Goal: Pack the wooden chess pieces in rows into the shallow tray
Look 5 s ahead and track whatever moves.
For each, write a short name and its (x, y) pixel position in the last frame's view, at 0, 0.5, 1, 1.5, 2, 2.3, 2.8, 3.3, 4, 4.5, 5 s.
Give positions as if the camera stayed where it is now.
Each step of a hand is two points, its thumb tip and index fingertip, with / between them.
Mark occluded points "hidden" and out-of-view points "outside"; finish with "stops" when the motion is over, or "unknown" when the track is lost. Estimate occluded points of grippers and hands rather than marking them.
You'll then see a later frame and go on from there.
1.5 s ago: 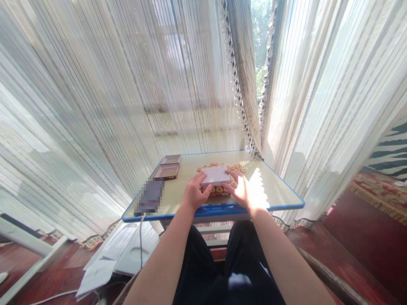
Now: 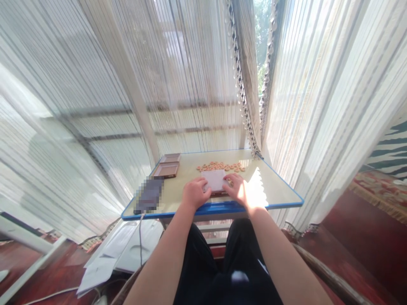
left hand: (209, 188)/(209, 183) (219, 176)/(217, 169) (215, 175)/(217, 170) (202, 173)/(207, 172) (203, 175)/(208, 174) (203, 176)/(209, 173) (217, 181)/(219, 174) (213, 180)/(215, 173) (209, 177)/(215, 172) (203, 187)/(211, 175) (201, 184)/(212, 175)

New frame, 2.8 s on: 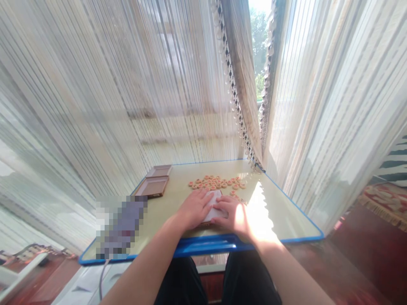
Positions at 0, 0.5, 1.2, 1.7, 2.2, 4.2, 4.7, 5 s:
brown printed chess box lid: (209, 224) (209, 224) (209, 224) (209, 224) (204, 223) (209, 186) (214, 213) (212, 223)
left hand: (212, 206)/(215, 195) (207, 203)/(210, 193) (203, 199)/(211, 191) (196, 213)/(205, 196) (192, 209)/(206, 198) (210, 190)/(192, 171) (219, 207)/(219, 189) (207, 211)/(204, 193)
right hand: (212, 222)/(212, 209) (216, 228)/(213, 207) (204, 227)/(207, 191) (205, 225)/(208, 192) (212, 235)/(204, 194) (208, 191)/(200, 189) (227, 201)/(203, 194) (223, 213)/(203, 206)

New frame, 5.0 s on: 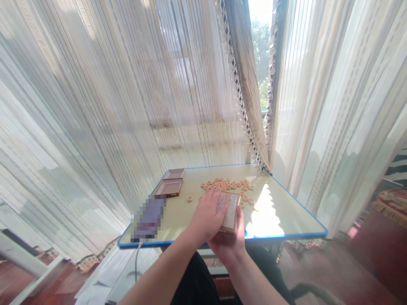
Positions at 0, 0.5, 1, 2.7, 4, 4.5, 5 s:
brown printed chess box lid: (225, 213) (221, 217) (226, 215) (276, 187) (266, 182) (249, 166) (252, 164)
left hand: (220, 205)/(216, 190) (221, 206)/(218, 203) (221, 196)/(224, 202) (273, 178)/(270, 180) (265, 191)/(259, 187) (249, 175)/(243, 171) (248, 173)/(244, 166)
right hand: (234, 206)/(216, 200) (240, 218)/(223, 209) (240, 222)/(236, 215) (282, 194)/(281, 200) (273, 193)/(272, 182) (252, 173)/(255, 167) (259, 169)/(259, 170)

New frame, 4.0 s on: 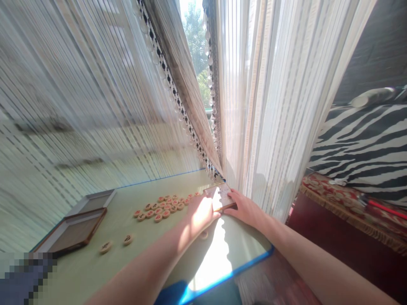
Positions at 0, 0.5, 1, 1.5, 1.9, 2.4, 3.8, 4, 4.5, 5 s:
brown printed chess box lid: (219, 199) (204, 178) (207, 174) (206, 180) stops
shallow white cardboard tray: (93, 202) (93, 202) (93, 202) (93, 202) (93, 202) (102, 210) (113, 288) (120, 284) (131, 280) (131, 280)
left hand: (218, 212)/(213, 206) (203, 189)/(197, 185) (203, 186)/(199, 178) (185, 190)/(176, 178) (75, 209)/(88, 204) (57, 234)/(75, 224) (137, 226)/(142, 226) (141, 224)/(147, 221) (147, 228)/(150, 229) (141, 231)/(150, 226)
right hand: (227, 211)/(226, 196) (207, 187)/(210, 177) (214, 180)/(215, 180) (221, 192)/(221, 195) (124, 222)/(117, 213) (115, 216)/(110, 221) (162, 289)/(161, 287) (171, 266)/(169, 250) (174, 228)/(170, 219) (179, 214)/(174, 215)

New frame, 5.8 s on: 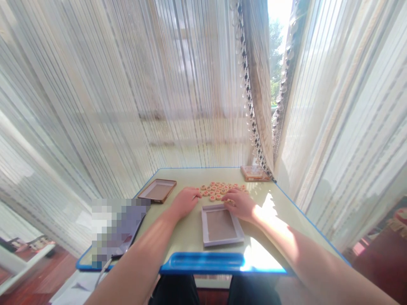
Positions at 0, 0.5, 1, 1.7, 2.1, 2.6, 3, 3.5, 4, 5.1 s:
left hand: (197, 198)/(203, 200) (219, 195)/(218, 195) (218, 196)/(216, 193) (201, 188)/(209, 187) (210, 191)/(211, 189) (210, 190)/(211, 193) (208, 190)/(212, 191) (214, 194)/(212, 194) (221, 196)/(217, 192) (212, 197)/(210, 196)
right hand: (227, 201)/(223, 202) (236, 200)/(228, 200) (234, 192)/(231, 193) (231, 203)/(227, 204) (234, 203)/(227, 203) (233, 203)/(225, 202) (231, 201)/(226, 201) (230, 200)/(227, 199) (230, 199)/(222, 196) (235, 196)/(229, 196)

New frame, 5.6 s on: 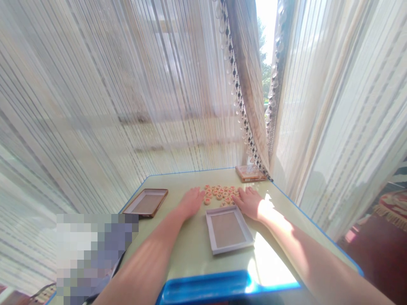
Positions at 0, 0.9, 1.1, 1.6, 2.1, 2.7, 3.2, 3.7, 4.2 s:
left hand: (203, 193)/(202, 190) (209, 191)/(205, 202) (209, 191)/(205, 202) (191, 179)/(196, 192) (186, 183)/(189, 191) (196, 192)/(200, 189) (201, 203)/(202, 204) (202, 203)/(202, 204) (212, 195)/(210, 193)
right hand: (237, 199)/(234, 196) (231, 192)/(225, 193) (231, 192)/(223, 192) (229, 197)/(224, 195) (239, 191)/(232, 188) (235, 191)/(233, 191) (234, 191)/(234, 196) (229, 210)/(221, 207) (229, 199)/(222, 190)

